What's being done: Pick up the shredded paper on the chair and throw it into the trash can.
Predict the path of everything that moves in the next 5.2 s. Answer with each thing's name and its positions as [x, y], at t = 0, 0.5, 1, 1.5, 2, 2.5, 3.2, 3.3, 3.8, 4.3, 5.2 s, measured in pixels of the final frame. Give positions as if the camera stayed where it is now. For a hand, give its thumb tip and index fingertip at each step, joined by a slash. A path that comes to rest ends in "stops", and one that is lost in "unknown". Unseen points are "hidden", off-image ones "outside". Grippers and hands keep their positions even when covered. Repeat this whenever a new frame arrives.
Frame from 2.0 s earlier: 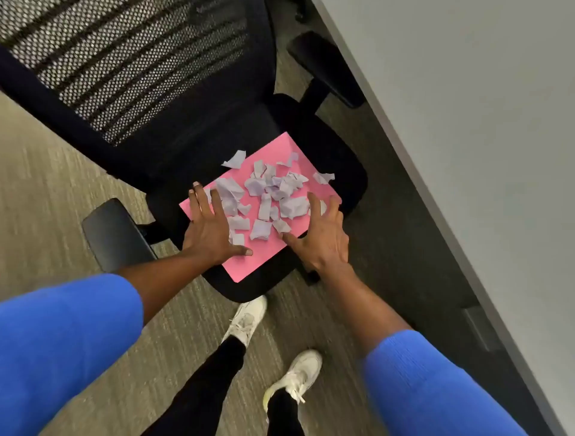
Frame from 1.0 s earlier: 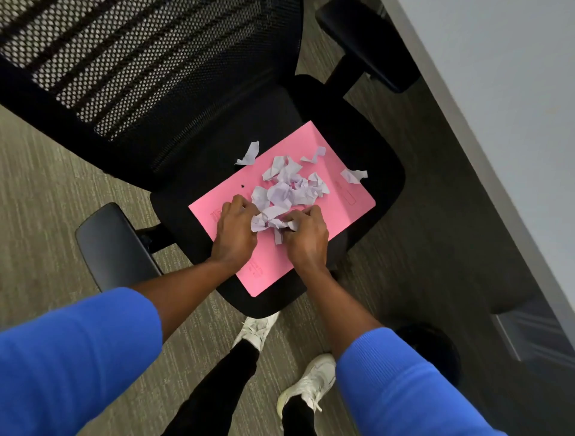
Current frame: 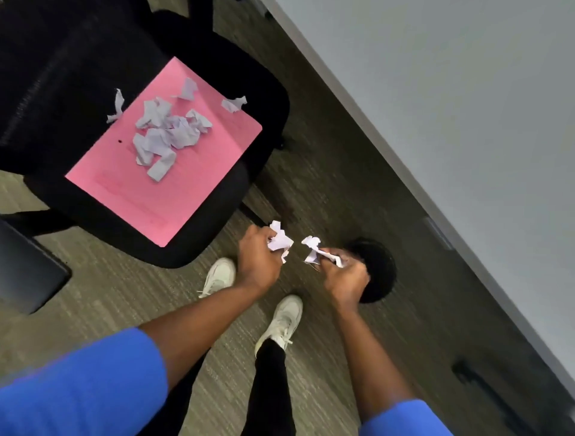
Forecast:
handful of white paper shreds: [279, 240] [358, 269] [371, 265] hidden hidden hidden hidden hidden hidden hidden hidden
handful of white paper shreds: [319, 252] [379, 282] [382, 277] hidden hidden hidden hidden hidden hidden hidden hidden
handful of white paper shreds: [154, 135] [154, 135] [154, 135] [154, 135] [154, 135] [154, 135] [161, 140] [160, 143] [235, 192] [335, 254] [368, 260]
handful of white paper shreds: [184, 130] [184, 130] [184, 130] [184, 130] [184, 130] [184, 130] [183, 148] [189, 153] [273, 205] [356, 275] [380, 279]
left hand: [283, 249]/[277, 238] [360, 275]/[356, 271] [377, 283]/[375, 267] [354, 280]/[343, 275] [270, 238]/[267, 242] [181, 168]/[125, 113] [159, 153]/[162, 138] [155, 155]/[160, 145] [226, 202]/[232, 199] [329, 263]/[330, 257] [377, 268]/[363, 262]
right hand: [323, 259]/[321, 249] [379, 288]/[382, 287] [383, 281]/[382, 275] [372, 281]/[377, 271] [306, 226]/[312, 217] [195, 157]/[207, 109] [189, 149]/[189, 141] [197, 156]/[198, 146] [276, 216]/[276, 206] [353, 291]/[354, 286] [380, 286]/[384, 281]

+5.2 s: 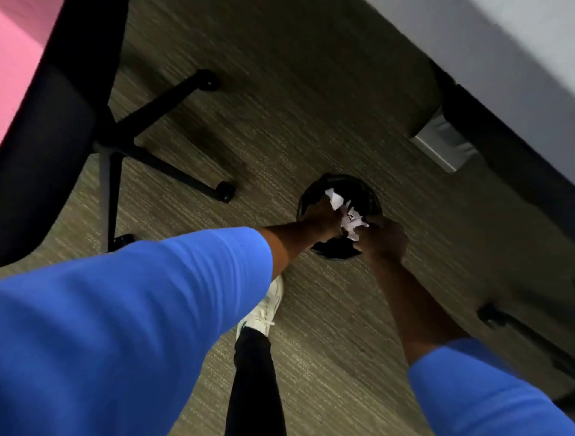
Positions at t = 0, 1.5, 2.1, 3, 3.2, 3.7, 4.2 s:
single white paper scrap: outside outside outside outside outside [207, 132] [315, 199]
small bunch of white paper scraps: outside outside outside [32, 99] [96, 156] [273, 227] [358, 231]
left hand: [345, 208]/[329, 205] outside outside outside outside [197, 146]/[200, 143] [309, 198]/[309, 206]
right hand: [354, 230]/[360, 224] outside outside [28, 115]/[11, 86] [85, 168]/[71, 143] [265, 238]/[270, 221] [348, 230]/[352, 225]

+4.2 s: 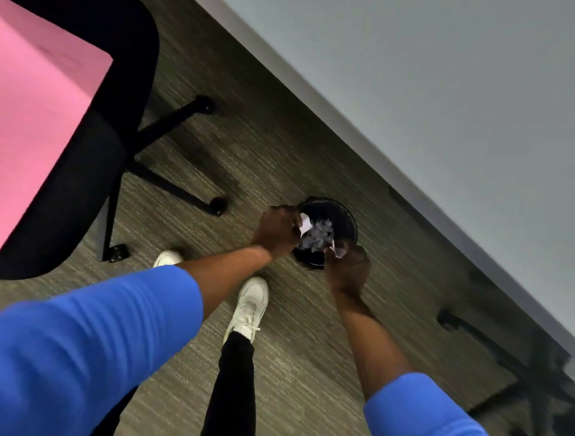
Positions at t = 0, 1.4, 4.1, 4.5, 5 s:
left hand: [300, 224]/[299, 229] [257, 267]/[257, 270] [298, 266]/[297, 262] [247, 243]/[249, 245] [67, 155]/[67, 163]
right hand: [330, 249]/[333, 245] [339, 242]/[344, 231] [328, 236]/[328, 235] [273, 237]/[270, 229] [133, 176]/[125, 172]

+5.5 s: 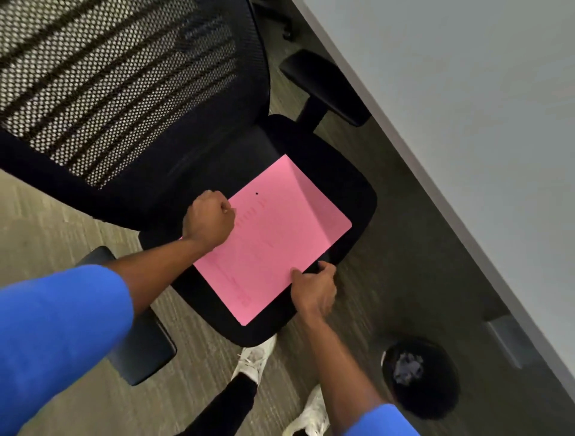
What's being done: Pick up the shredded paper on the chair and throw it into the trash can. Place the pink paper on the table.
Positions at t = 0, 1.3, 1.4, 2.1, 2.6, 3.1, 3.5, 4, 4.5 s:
pink paper folder: [265, 236] [371, 345] [408, 367] outside outside outside outside outside outside
left hand: [231, 211]/[228, 213] [290, 320]/[275, 313] [316, 345]/[307, 334] [453, 251]/[459, 213] [464, 92]/[470, 55] [504, 17]/outside outside outside outside
right hand: [297, 267]/[321, 265] [473, 408]/[497, 362] outside/[554, 389] outside outside outside outside outside outside

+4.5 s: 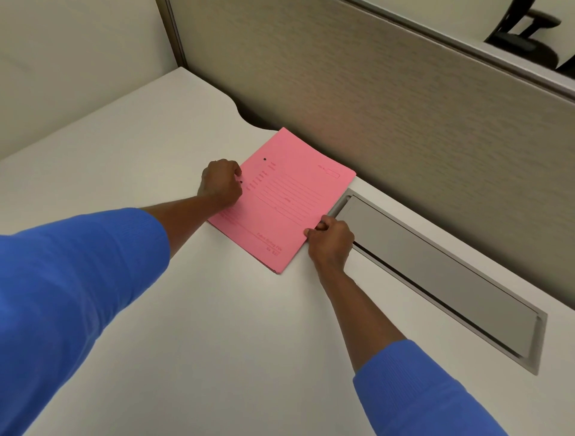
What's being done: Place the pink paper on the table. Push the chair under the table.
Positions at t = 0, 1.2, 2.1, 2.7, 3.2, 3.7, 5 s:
black mesh office chair: outside outside outside outside outside [5, 433] outside
left hand: [233, 182]/[238, 176] outside outside unknown
right hand: [308, 233]/[314, 234] outside outside outside outside outside outside

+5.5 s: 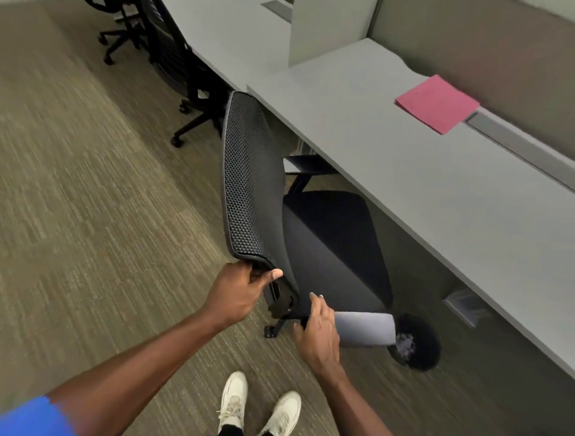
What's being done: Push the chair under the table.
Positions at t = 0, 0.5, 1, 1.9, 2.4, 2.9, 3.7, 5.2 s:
black mesh office chair: [283, 238] [301, 254] [309, 269] [346, 259] [365, 237] [370, 230] [363, 228] [359, 217]
left hand: [279, 268]/[271, 274] [227, 255]/[244, 246] [258, 203]/[250, 195] [304, 167]/[299, 170] [344, 144]/[335, 149] [358, 135]/[348, 140] [352, 162]/[337, 139] [349, 145]/[336, 127]
right hand: [301, 325]/[313, 294] [327, 329]/[350, 300] [333, 327]/[374, 309] [395, 269]/[430, 266] [434, 232]/[462, 231] [441, 218]/[470, 219] [432, 217]/[456, 222] [423, 196]/[448, 202]

